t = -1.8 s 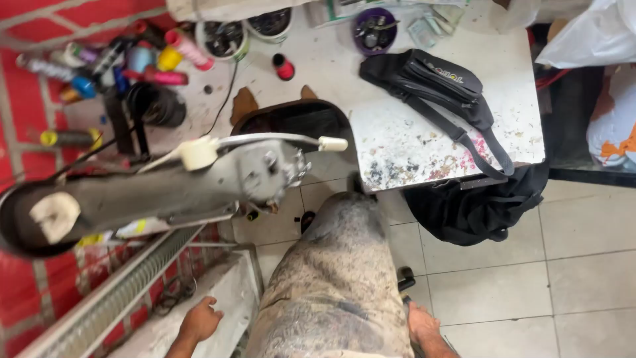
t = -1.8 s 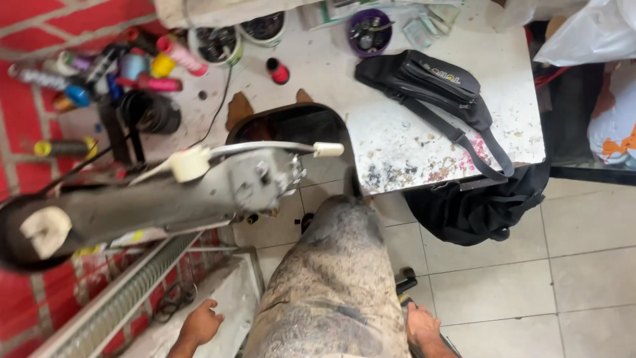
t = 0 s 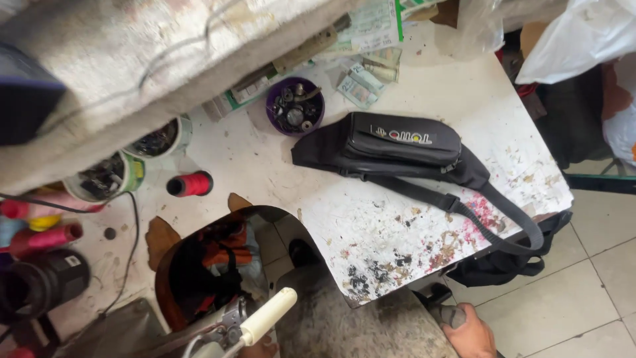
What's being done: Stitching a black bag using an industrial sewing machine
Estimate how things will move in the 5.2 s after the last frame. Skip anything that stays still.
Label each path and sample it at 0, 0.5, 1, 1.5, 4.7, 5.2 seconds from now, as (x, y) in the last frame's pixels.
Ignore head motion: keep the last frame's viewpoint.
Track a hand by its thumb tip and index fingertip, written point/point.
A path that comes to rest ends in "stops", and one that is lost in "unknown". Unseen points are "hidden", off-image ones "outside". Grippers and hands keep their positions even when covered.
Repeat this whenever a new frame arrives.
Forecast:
chair with black armrests: (449, 316) (436, 326) (440, 332) outside hidden outside
right hand: (443, 322)/(458, 308) (430, 311)/(438, 312) (440, 310)/(446, 307) (443, 312)/(449, 306) (199, 300)/(200, 305) outside

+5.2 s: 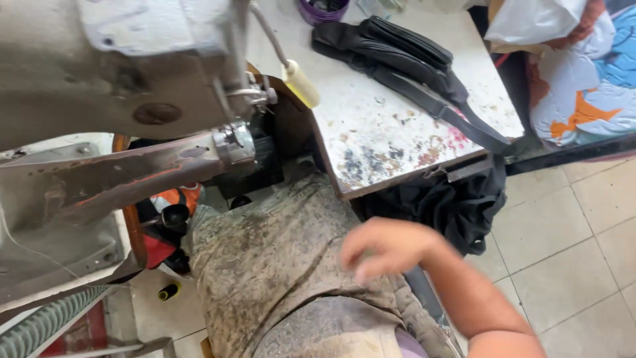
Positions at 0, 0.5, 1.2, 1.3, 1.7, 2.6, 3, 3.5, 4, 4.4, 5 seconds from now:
black waist bag: (399, 58) (401, 61) (397, 37) (397, 37) (397, 37) (380, 149) (373, 156) (369, 174) (372, 178) (372, 184) (376, 177)
right hand: (356, 278)/(346, 270) (411, 80)/(424, 54) (369, 10)/outside (374, 1)/outside (398, 5)/outside (405, 150)/(414, 162) (407, 159)/(412, 170) (415, 192)/(419, 207) (414, 192)/(428, 184) (411, 185)/(427, 182) (398, 217)/(394, 223)

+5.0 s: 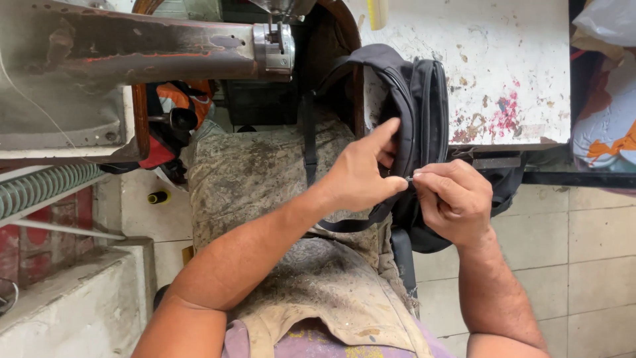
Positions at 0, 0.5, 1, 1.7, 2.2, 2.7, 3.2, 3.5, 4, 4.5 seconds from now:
black waist bag: (412, 124) (412, 139) (418, 155) (415, 148) (410, 141) (408, 143) (394, 158) (379, 163) (350, 163) (311, 191)
left hand: (402, 183)/(397, 121) (398, 190)/(404, 140) (385, 195)/(397, 151) (404, 170)/(385, 127) (379, 155)/(373, 154) (382, 175)/(385, 151) (374, 183)/(377, 165) (365, 177)/(362, 177) (334, 178)/(323, 173) (296, 187)/(292, 174)
right hand: (418, 175)/(412, 179) (444, 130)/(438, 137) (437, 99)/(457, 72) (441, 151)/(465, 128) (431, 164)/(451, 149) (408, 181)/(427, 176) (378, 199)/(401, 183) (358, 209)/(382, 182) (340, 215)/(346, 198) (340, 168)/(347, 138)

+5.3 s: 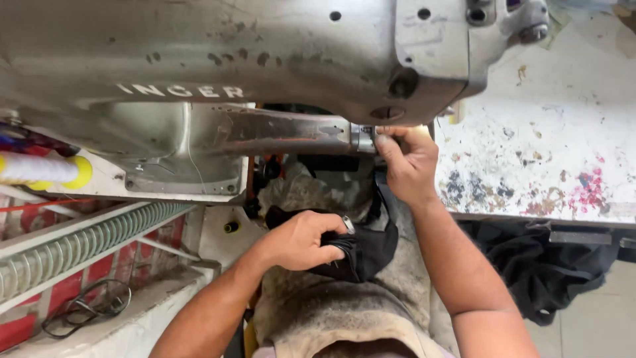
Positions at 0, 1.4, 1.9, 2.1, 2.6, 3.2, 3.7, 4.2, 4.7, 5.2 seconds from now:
black waist bag: (353, 251) (330, 265) (333, 259) (335, 260) (331, 263) (313, 263) (317, 268) (339, 269) (343, 263) (358, 252)
cream gooseneck lamp: (456, 112) (456, 112) (456, 112) (456, 112) (456, 112) (456, 112) (456, 112) (456, 112) (484, 140) (455, 124)
left hand: (341, 250)/(347, 242) (324, 278)/(322, 262) (326, 270)/(324, 259) (330, 273)/(327, 259) (327, 274)/(325, 258) (335, 282)/(336, 265) (336, 286)/(338, 267) (338, 284)/(336, 268) (341, 278)/(340, 261) (351, 262)/(349, 249)
right hand: (381, 137)/(382, 131) (440, 168)/(429, 167) (390, 199)/(392, 195) (402, 154)/(401, 142) (414, 147)/(411, 145) (375, 158)/(393, 162) (364, 181)/(361, 176) (440, 160)/(461, 148) (464, 164)/(486, 138) (427, 198)/(436, 191)

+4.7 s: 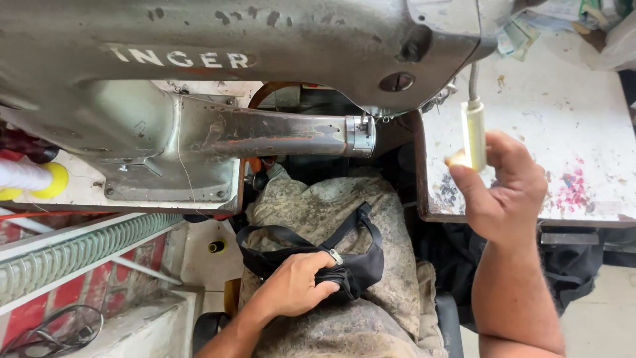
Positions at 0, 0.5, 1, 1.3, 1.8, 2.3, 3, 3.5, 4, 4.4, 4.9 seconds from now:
black waist bag: (336, 271) (352, 258) (371, 232) (370, 235) (382, 237) (374, 210) (382, 170) (375, 166) (371, 163) (368, 159) (355, 158)
cream gooseneck lamp: (474, 136) (446, 121) stops
left hand: (335, 287)/(333, 270) (345, 269)/(342, 255) (360, 230)/(359, 220) (358, 236)/(364, 224) (365, 222)/(384, 213) (362, 187)/(375, 173) (363, 162)/(359, 146) (351, 153)/(348, 155) (350, 153)/(347, 154) (355, 163)/(346, 154) (332, 138)/(330, 132)
right hand: (455, 161)/(475, 135) (419, 200)/(427, 193) (411, 226)/(395, 193) (403, 250)/(387, 209) (391, 236)/(356, 178) (388, 165)/(385, 171) (374, 117)/(366, 116) (372, 99)/(362, 97) (374, 179)/(391, 156) (386, 157)/(388, 148) (383, 137)/(381, 131)

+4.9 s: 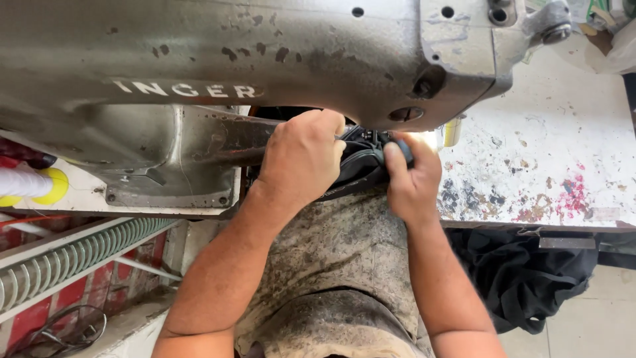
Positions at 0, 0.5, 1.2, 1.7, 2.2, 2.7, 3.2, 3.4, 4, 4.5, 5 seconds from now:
black waist bag: (360, 164) (368, 162) (347, 167) (344, 169) (347, 166) (349, 167) (339, 175) (336, 172) (328, 163) (340, 164) (345, 162)
left hand: (337, 144)/(335, 137) (356, 144)/(348, 138) (343, 118)/(342, 126) (352, 131)/(333, 123) (348, 136)/(341, 140) (340, 125)/(331, 137) (334, 132)/(324, 126) (312, 200)/(288, 170) (291, 149)/(295, 147) (294, 158)/(326, 137) (324, 160)/(335, 160)
right hand: (389, 143)/(387, 136) (384, 171)/(394, 151) (378, 151)/(387, 126) (368, 160)/(393, 133) (340, 181)/(391, 145) (359, 171)/(391, 145) (375, 155)/(385, 156) (376, 159)/(385, 164) (368, 166)/(376, 170) (372, 167)/(384, 162) (370, 163)/(378, 156)

